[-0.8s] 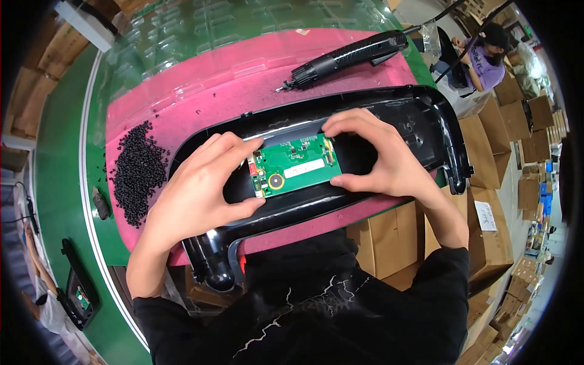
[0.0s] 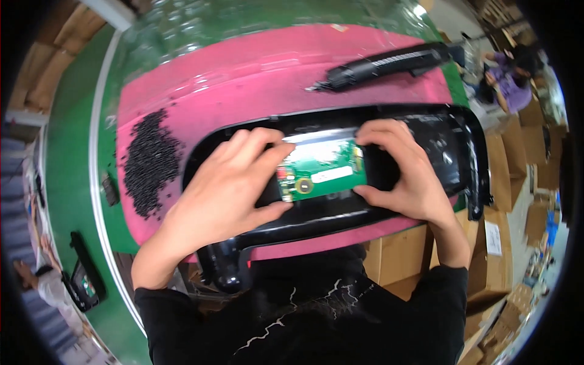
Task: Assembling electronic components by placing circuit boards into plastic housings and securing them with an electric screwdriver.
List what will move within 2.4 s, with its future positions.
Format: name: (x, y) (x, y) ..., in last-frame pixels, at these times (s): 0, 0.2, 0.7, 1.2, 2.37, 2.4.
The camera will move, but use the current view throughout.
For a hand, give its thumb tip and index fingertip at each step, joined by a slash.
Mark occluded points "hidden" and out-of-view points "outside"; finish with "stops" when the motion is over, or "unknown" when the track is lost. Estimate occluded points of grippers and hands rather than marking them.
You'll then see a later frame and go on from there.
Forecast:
black electric screwdriver: (388, 66) (388, 66) (404, 65) (386, 17) (229, 287) (224, 284)
left hand: (273, 204)/(288, 148) (282, 202)/(291, 143) (179, 129)/(180, 121) (188, 109)/(188, 98) (250, 183)/(253, 154) (249, 182)/(251, 154)
right hand: (366, 186)/(366, 142) (368, 186)/(363, 137) (444, 53)/(438, 35) outside outside outside

